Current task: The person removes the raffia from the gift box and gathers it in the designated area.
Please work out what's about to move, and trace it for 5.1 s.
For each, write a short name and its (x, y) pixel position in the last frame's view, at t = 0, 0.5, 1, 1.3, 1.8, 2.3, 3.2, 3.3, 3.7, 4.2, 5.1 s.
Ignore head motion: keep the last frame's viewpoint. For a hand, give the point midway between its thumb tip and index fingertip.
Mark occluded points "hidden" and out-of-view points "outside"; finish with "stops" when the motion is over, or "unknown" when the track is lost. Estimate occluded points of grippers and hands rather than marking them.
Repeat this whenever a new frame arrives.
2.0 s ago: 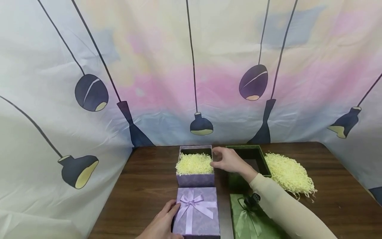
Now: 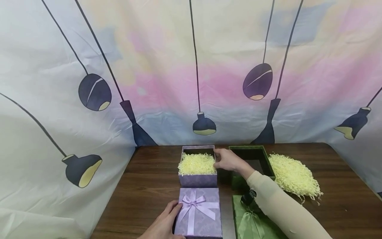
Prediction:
bunch of yellow raffia: (197, 165) (197, 165) (197, 165) (197, 165) (197, 165) (197, 165) (206, 165) stops
left hand: (180, 221) (180, 219) (180, 190) (184, 177) (194, 165) (201, 164) (202, 165) (201, 165) (203, 167) stops

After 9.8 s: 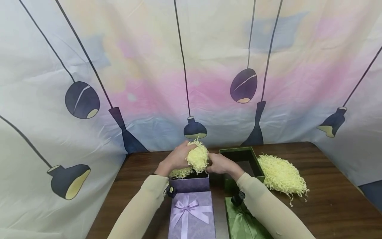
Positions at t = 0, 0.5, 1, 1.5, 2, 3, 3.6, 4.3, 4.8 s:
bunch of yellow raffia: (195, 159) (191, 156) (185, 153) (179, 154) (175, 155) (163, 157) (159, 160) (156, 163) (156, 168)
left hand: (193, 157) (186, 153) (177, 149) (173, 151) (166, 151) (156, 153) (153, 156) (150, 160) (152, 165)

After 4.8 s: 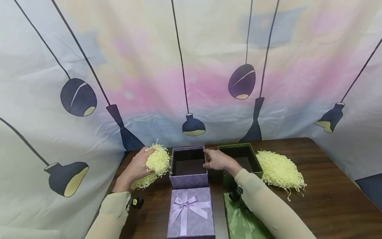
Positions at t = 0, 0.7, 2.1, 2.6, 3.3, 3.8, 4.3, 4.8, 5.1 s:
bunch of yellow raffia: (155, 165) (155, 169) (155, 175) (155, 177) (156, 180) stops
left hand: (150, 162) (150, 166) (153, 172) (152, 174) (154, 178) stops

